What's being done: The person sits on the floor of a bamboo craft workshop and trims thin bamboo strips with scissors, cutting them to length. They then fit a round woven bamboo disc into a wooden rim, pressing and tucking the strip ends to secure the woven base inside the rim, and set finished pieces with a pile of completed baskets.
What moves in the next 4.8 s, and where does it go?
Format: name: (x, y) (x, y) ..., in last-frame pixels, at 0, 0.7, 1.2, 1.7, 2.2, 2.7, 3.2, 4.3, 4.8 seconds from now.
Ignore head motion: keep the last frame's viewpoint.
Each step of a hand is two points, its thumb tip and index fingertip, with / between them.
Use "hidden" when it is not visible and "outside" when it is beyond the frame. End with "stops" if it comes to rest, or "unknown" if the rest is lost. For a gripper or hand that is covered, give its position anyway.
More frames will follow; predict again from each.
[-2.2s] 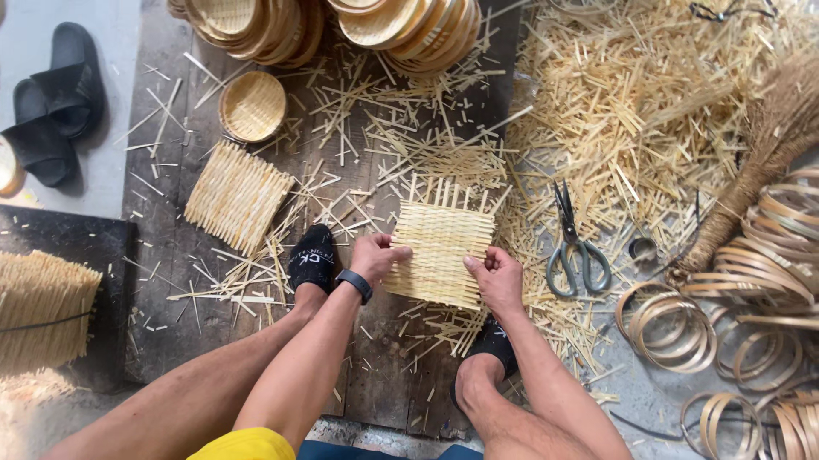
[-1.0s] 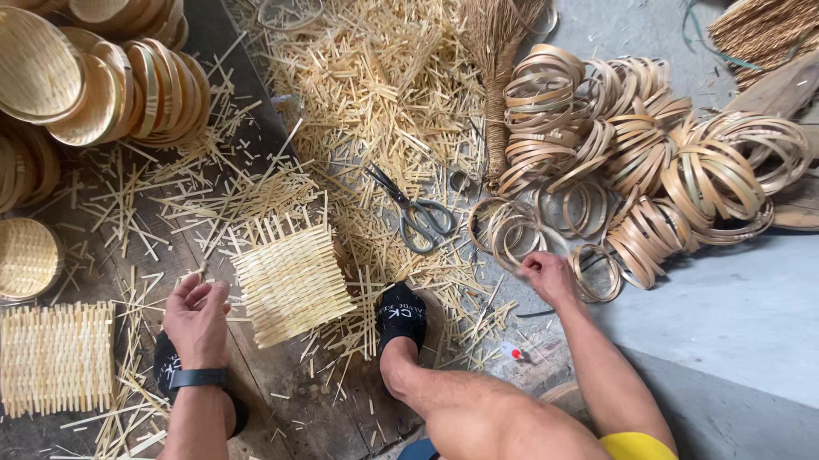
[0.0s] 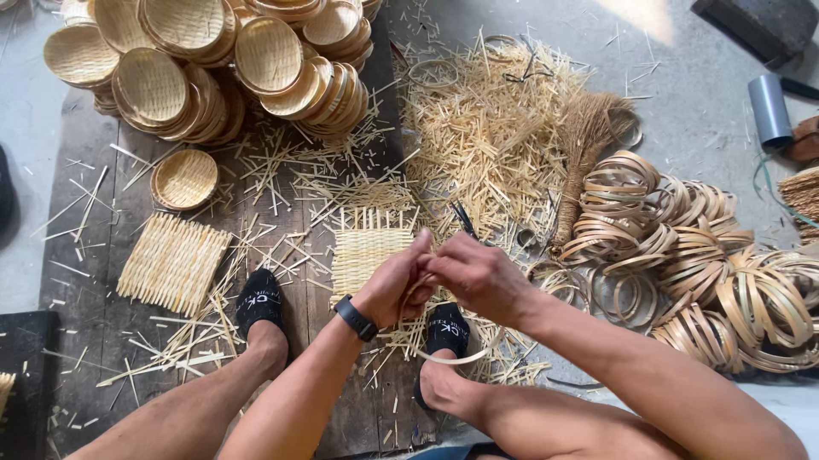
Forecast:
bamboo rim ring: (454, 322) (387, 219) (396, 268) (380, 267) stops
left hand: (419, 229)/(424, 276) (325, 202)/(350, 209) (375, 223)/(364, 240) (348, 248)/(349, 246) (341, 261)/(341, 256) (345, 262)/(340, 257) (345, 264)/(340, 259) (375, 232)/(376, 234) (379, 232)/(376, 232)
right hand: (428, 278)/(429, 266) (444, 215)/(429, 223) (418, 223)/(438, 248) (408, 254)/(410, 252) (401, 261)/(405, 257) (399, 261)/(403, 257) (400, 264)/(404, 259) (394, 250)/(402, 251) (395, 242)/(401, 250)

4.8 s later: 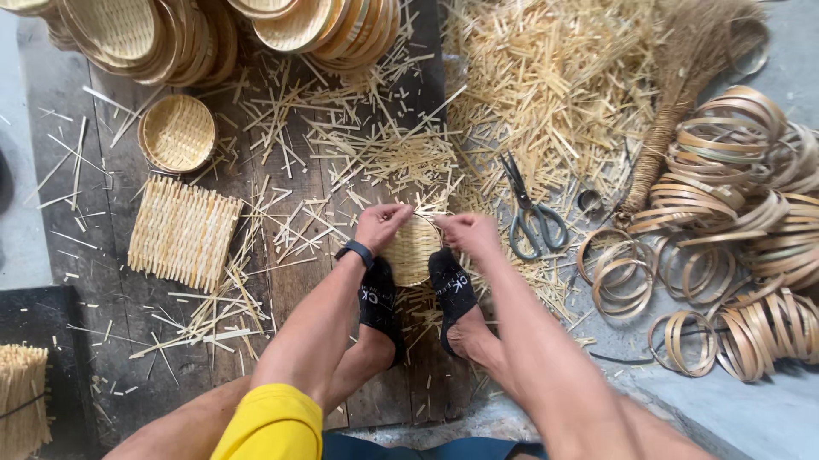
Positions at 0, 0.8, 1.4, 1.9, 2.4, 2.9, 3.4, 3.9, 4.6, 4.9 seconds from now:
woven bamboo mat: (413, 247) (416, 219) (433, 207) (427, 212) (418, 215) (429, 214) hidden hidden hidden hidden
large metal scissors: (529, 211) (530, 206) (492, 244) (482, 237) (477, 232) (475, 230) (479, 230) (483, 233) (487, 236) (474, 234)
round wooden mould: hidden (411, 239) (423, 238) (423, 241) (425, 244) (424, 242) (420, 240) (425, 248) stops
left hand: (416, 208)/(413, 204) (431, 249)/(396, 220) (435, 263)/(421, 220) (430, 263)/(424, 226) (430, 262)/(431, 226) (416, 265)/(424, 232) (418, 267)/(424, 233) (422, 274)/(436, 248) (423, 264)/(433, 225) (430, 265)/(443, 234)
right hand: (436, 219)/(442, 227) (531, 240)/(550, 216) (493, 265)/(513, 248) (484, 241)/(506, 234) (494, 243)/(504, 230) (491, 240)/(502, 232) (499, 232)/(506, 231) (503, 241)/(510, 238) (509, 233)/(503, 231) (501, 237)/(497, 235)

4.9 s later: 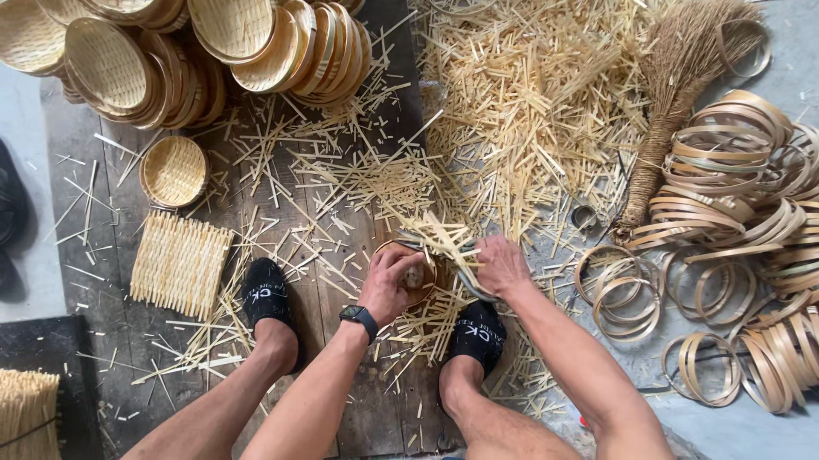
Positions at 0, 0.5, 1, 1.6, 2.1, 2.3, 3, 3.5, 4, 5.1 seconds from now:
woven bamboo mat: hidden hidden hidden hidden hidden hidden (371, 265) (161, 162) stops
large metal scissors: (458, 257) (467, 256) (514, 239) stops
round wooden mould: (406, 271) (406, 269) (410, 279) (413, 295) (396, 295) (397, 291) (430, 280) (407, 264) (390, 273) (393, 262)
woven bamboo mat: (182, 264) (182, 264) (182, 264) (182, 264) (182, 264) (182, 264) (182, 264) (182, 264) (182, 264) (171, 247)
bunch of bamboo offcuts: (444, 240) (460, 238) (498, 225) stops
left hand: (411, 291)/(421, 259) (416, 297)/(432, 274) (401, 250)/(397, 243) (399, 262)/(400, 260) (381, 310)/(385, 308) (373, 301)/(374, 286) (357, 216)/(358, 234) (383, 243)/(390, 255) (229, 267)/(186, 233) (195, 271)/(190, 265)
right hand: (489, 259)/(485, 256) (476, 263)/(488, 265) (470, 276)/(478, 261) (435, 279)/(436, 281) (425, 291)/(431, 300) (425, 288)/(432, 293) (441, 287)/(432, 287) (431, 270)/(407, 260) (413, 278)/(410, 272) (439, 278)/(432, 285)

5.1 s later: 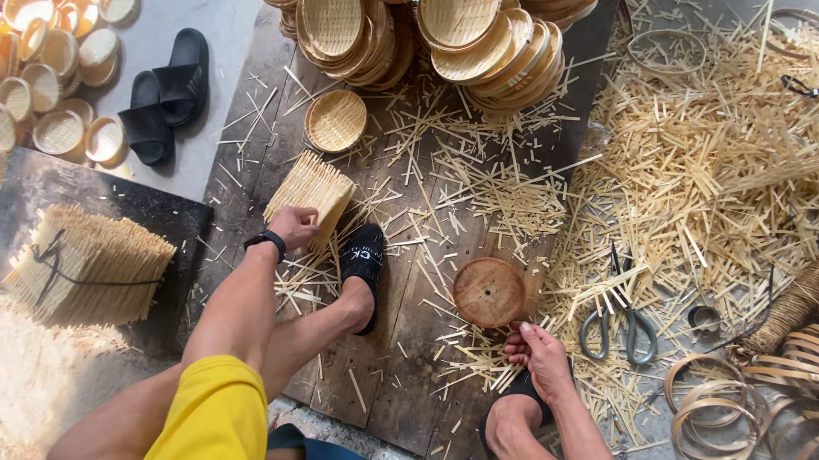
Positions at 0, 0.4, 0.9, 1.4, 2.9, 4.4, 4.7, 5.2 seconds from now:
woven bamboo mat: (310, 195) (321, 209) (322, 215) (309, 177) (489, 310) stops
bamboo rim ring: hidden hidden hidden hidden (740, 453) (617, 360) (614, 370) outside
left hand: (319, 224)/(316, 216) (314, 244)/(314, 229) (302, 241)/(295, 238) (276, 192)/(269, 187) (441, 283)/(417, 252) (601, 366)/(608, 349) (630, 382)/(607, 373) (535, 300)/(538, 366)
right hand: (527, 326)/(515, 329) (527, 325)/(515, 326) (529, 329)/(517, 328) (533, 322)/(522, 321) (721, 421)/(733, 429) outside/(784, 447) (651, 432)/(653, 402) (532, 387)/(541, 378)

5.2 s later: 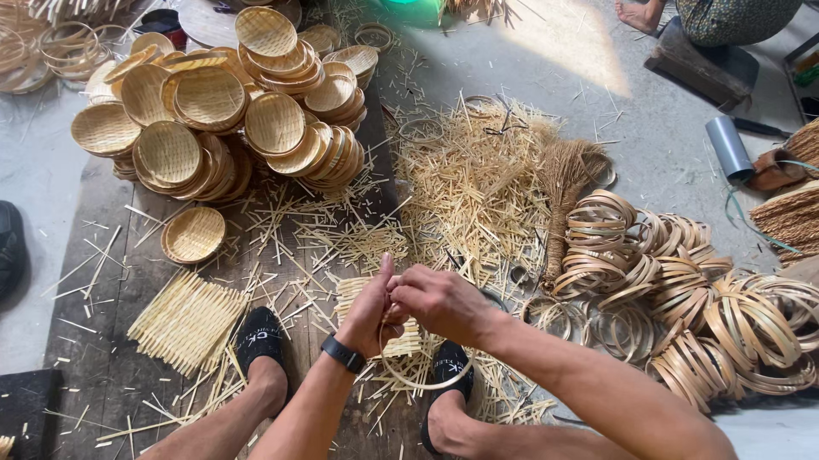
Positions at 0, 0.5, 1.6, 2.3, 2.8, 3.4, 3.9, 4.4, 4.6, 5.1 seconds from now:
bamboo rim ring: (426, 346) (409, 348) (377, 308) (377, 317) (379, 319) (377, 317) (384, 317) (383, 315) (381, 312) (373, 315)
left hand: (382, 259)/(399, 295) (371, 268)/(384, 294) (346, 287)/(343, 286) (349, 312)/(345, 308) (350, 311)/(345, 306) (350, 314)/(345, 307) (378, 284)/(377, 284) (378, 282)/(376, 285) (376, 276)/(376, 278) (351, 294)/(352, 301)
right hand: (397, 302)/(399, 293) (386, 290)/(393, 278) (405, 294)/(408, 291) (405, 309)/(406, 308) (403, 306)/(404, 302) (403, 305)/(407, 301) (374, 347)/(377, 365) (395, 290)/(403, 302) (393, 289)/(400, 295) (355, 287)/(365, 290)

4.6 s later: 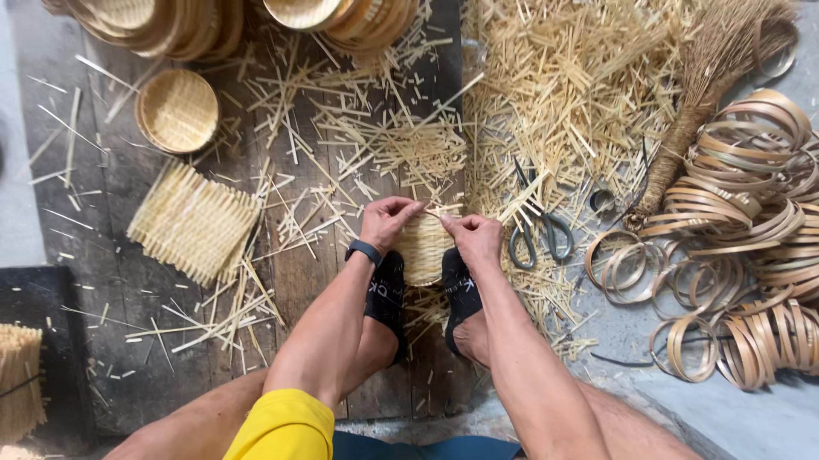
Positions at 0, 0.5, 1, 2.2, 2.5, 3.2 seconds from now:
woven bamboo mat: (425, 244) (414, 244) (442, 240) (419, 251) (419, 254) (427, 255)
bamboo rim ring: (425, 244) (414, 245) (443, 242) (421, 251) (420, 254) (427, 253)
left hand: (423, 200)/(422, 199) (388, 216)/(389, 222) (429, 239)/(430, 213) (412, 234)/(395, 224) stops
right hand: (443, 215)/(450, 222) (393, 208)/(406, 210) (607, 231)/(613, 230) (442, 234)/(446, 225) (442, 232)/(447, 230) (446, 236)/(453, 232)

